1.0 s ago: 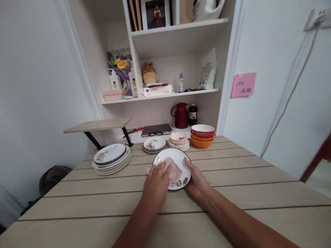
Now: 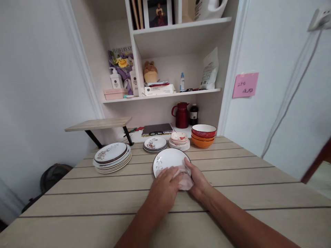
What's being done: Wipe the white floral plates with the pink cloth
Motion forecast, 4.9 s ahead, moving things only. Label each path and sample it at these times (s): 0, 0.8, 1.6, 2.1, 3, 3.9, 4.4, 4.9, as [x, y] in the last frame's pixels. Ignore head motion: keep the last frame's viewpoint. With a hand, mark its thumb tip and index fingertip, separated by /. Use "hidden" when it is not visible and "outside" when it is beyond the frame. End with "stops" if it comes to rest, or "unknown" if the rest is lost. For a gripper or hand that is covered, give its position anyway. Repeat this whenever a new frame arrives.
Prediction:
white floral plate with dark rim: [172, 169] [173, 170] [172, 170] [168, 177] [168, 178] [172, 173] stops
pink cloth: [183, 178] [169, 163] [169, 163] [177, 172] [171, 166] [166, 160] [169, 164] [154, 153]
left hand: [178, 185]/[184, 174] [163, 172]/[166, 159] [164, 173]/[161, 168] [173, 180]/[175, 163] [170, 176]/[170, 161] [162, 171]/[157, 160] [166, 176]/[159, 161] [148, 168]/[149, 158]

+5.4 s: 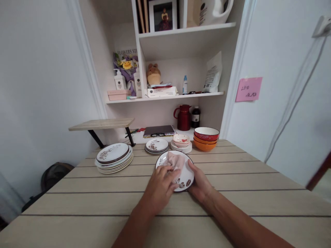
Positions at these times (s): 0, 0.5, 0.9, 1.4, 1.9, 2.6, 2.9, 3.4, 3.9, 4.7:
white floral plate with dark rim: [175, 171] [170, 179] [175, 171] [169, 181] [171, 177] [173, 173] [172, 174] [169, 179] [176, 169] [176, 169]
pink cloth: [175, 163] [174, 171] [175, 171] [159, 161] [181, 172] [177, 171] [168, 164] [177, 170] [176, 174] [177, 174]
left hand: [176, 186]/[180, 172] [179, 189]/[182, 184] [177, 185]/[183, 177] [160, 170]/[164, 162] [186, 186]/[189, 181] [176, 181]/[182, 175] [168, 176]/[173, 167] [177, 181]/[182, 177] [177, 183]/[179, 179] [178, 185]/[181, 177]
right hand: [186, 160]/[175, 163] [180, 162]/[170, 166] [187, 161]/[176, 163] [179, 164]/[170, 167] [182, 163]/[173, 169] [184, 162]/[174, 165] [182, 163]/[173, 164] [179, 164]/[172, 168] [187, 161]/[176, 163] [187, 162]/[178, 164]

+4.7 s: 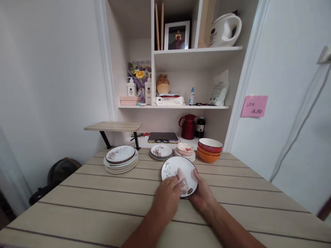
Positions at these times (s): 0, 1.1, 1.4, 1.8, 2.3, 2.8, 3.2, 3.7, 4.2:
white floral plate with dark rim: [179, 176] [169, 189] [170, 188] [173, 183] [183, 173] [184, 173] [170, 188] [171, 188] [174, 187]
pink cloth: [180, 181] [162, 167] [164, 168] [183, 179] [184, 183] [168, 166] [156, 162] stops
left hand: [181, 192]/[184, 184] [164, 175]/[165, 166] [166, 177]/[167, 168] [184, 194]/[190, 184] [181, 193]/[189, 187] [165, 176]/[170, 167] [154, 172]/[158, 164] [155, 173]/[158, 163] [158, 172]/[159, 161]
right hand: [191, 170]/[182, 172] [183, 174]/[172, 175] [183, 174]/[172, 175] [185, 171]/[175, 174] [197, 167]/[184, 167] [198, 166]/[186, 166] [182, 175]/[173, 177] [182, 175]/[173, 177] [184, 174]/[176, 175]

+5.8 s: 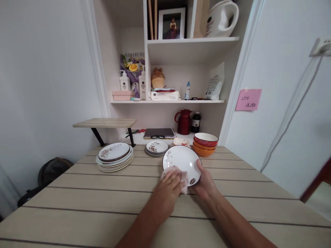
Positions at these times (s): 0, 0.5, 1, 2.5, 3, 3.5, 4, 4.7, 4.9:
white floral plate with dark rim: [182, 166] [171, 176] [169, 178] [170, 175] [170, 177] stops
pink cloth: [178, 178] [169, 166] [176, 173] [174, 172] [177, 173] stops
left hand: [179, 192]/[187, 183] [164, 177]/[173, 165] [168, 184]/[180, 173] [173, 178]/[178, 173] [177, 184]/[180, 180] [177, 191]/[179, 178] [176, 187]/[175, 183] [169, 182]/[176, 178] [180, 192]/[178, 180]
right hand: [194, 161]/[184, 159] [183, 165]/[171, 166] [182, 165]/[171, 168] [182, 165]/[171, 166] [182, 165]/[170, 169] [181, 166]/[169, 170] stops

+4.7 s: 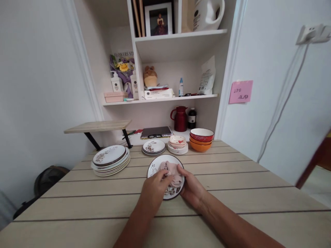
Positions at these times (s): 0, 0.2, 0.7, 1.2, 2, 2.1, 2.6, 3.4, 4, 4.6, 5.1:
pink cloth: [171, 174] [173, 175] [172, 171] [170, 173] [168, 176] [167, 176] [170, 175] [162, 168] [169, 171] [169, 172] [174, 174]
left hand: [166, 182]/[173, 177] [178, 191]/[175, 178] [169, 183]/[174, 178] [170, 189]/[172, 175] [162, 179]/[168, 175] [162, 180]/[168, 177] [165, 184]/[170, 174] [159, 173]/[162, 166] [164, 177]/[168, 169] [163, 180]/[170, 169] [170, 177]/[177, 170]
right hand: [176, 166]/[167, 168] [177, 166]/[168, 167] [177, 166]/[168, 168] [179, 164]/[169, 166] [177, 166]/[169, 168] [178, 166]/[169, 169] [178, 166]/[171, 167] [176, 164]/[164, 168] [179, 163]/[167, 167] [181, 160]/[166, 165] [179, 162]/[167, 167]

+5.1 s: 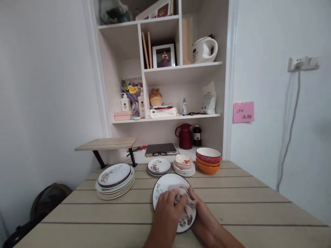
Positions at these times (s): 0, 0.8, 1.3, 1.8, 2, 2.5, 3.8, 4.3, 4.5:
white floral plate with dark rim: [175, 203] [169, 208] [178, 195] [176, 199] [178, 198] [177, 199] stops
pink cloth: [183, 200] [179, 197] [185, 204] [171, 195] [182, 204] [181, 205] [172, 198] [171, 191] [178, 203]
left hand: [179, 205]/[186, 196] [173, 203]/[182, 192] [176, 208]/[184, 200] [165, 201]/[171, 192] [175, 208]/[181, 200] [173, 209]/[181, 201] [168, 205]/[175, 194] [164, 198]/[169, 189] [172, 207]/[175, 200]

